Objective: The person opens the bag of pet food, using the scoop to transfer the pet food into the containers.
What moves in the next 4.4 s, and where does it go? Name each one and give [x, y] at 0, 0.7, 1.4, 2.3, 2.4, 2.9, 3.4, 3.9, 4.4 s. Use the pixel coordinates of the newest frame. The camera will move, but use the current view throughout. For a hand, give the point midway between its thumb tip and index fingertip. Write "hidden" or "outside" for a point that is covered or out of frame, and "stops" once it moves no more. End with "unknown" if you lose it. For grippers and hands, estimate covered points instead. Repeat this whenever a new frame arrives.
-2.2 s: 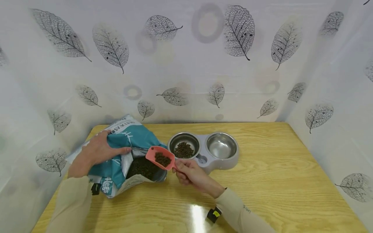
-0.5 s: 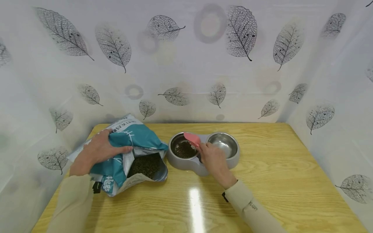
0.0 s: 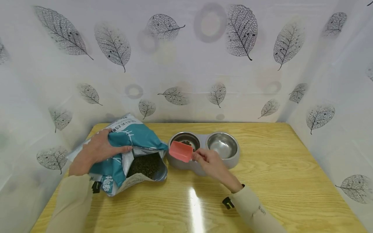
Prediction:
pink plastic scoop: [182, 152] [163, 169] [156, 165] [156, 172] [157, 172] [160, 169] [162, 162] [170, 153] [187, 143]
right hand: [191, 159] [172, 176] [163, 173] [161, 175] [163, 176] [168, 173] [173, 169] [181, 160] [193, 150]

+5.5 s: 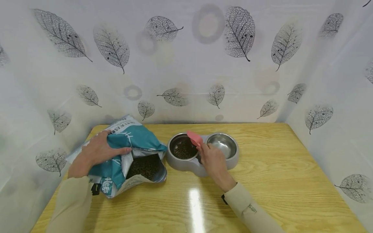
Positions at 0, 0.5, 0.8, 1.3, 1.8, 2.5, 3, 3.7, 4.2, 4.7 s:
pink plastic scoop: [196, 139] [176, 160] [166, 170] [157, 166] [154, 166] [158, 173] [158, 172] [157, 169] [163, 159] [189, 143]
right hand: [200, 150] [187, 165] [176, 174] [164, 174] [160, 175] [163, 176] [166, 177] [169, 174] [174, 167] [194, 150]

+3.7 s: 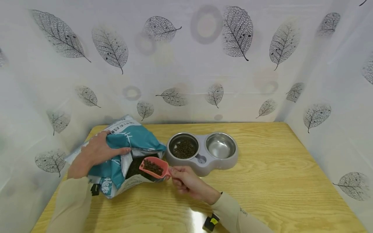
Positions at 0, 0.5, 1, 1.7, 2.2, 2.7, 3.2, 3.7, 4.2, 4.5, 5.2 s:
pink plastic scoop: [156, 168] [162, 159] [188, 143] [187, 146] [193, 142] [193, 142] [172, 163] [161, 171] [157, 169] stops
right hand: [168, 174] [173, 166] [193, 150] [192, 153] [198, 152] [196, 152] [183, 168] [168, 175] [161, 174] [161, 174] [165, 175]

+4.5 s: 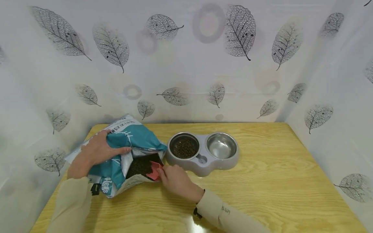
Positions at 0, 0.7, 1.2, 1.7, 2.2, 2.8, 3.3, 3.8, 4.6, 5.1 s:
pink plastic scoop: [155, 171] [156, 171] [156, 165] [158, 159] [179, 142] [195, 142] [187, 147] [193, 143] [167, 163] [152, 167]
right hand: [162, 174] [166, 175] [168, 172] [171, 168] [189, 154] [201, 150] [193, 154] [197, 151] [178, 171] [164, 172]

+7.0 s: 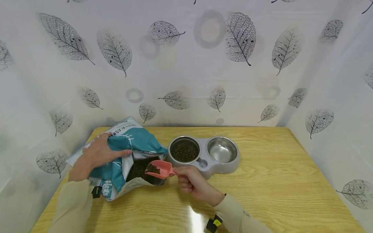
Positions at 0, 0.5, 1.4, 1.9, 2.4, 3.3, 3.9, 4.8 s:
pink plastic scoop: [161, 170] [168, 160] [195, 148] [190, 152] [194, 146] [166, 170] [153, 166] [157, 173]
right hand: [171, 173] [184, 166] [198, 152] [194, 157] [198, 155] [175, 177] [164, 173] [162, 180]

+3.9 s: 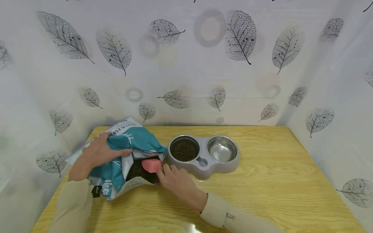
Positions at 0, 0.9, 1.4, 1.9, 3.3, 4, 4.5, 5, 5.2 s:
pink plastic scoop: [153, 166] [157, 172] [158, 173] [156, 172] [192, 145] stops
right hand: [164, 172] [162, 179] [164, 180] [169, 178] [200, 151] [199, 154] [199, 155] stops

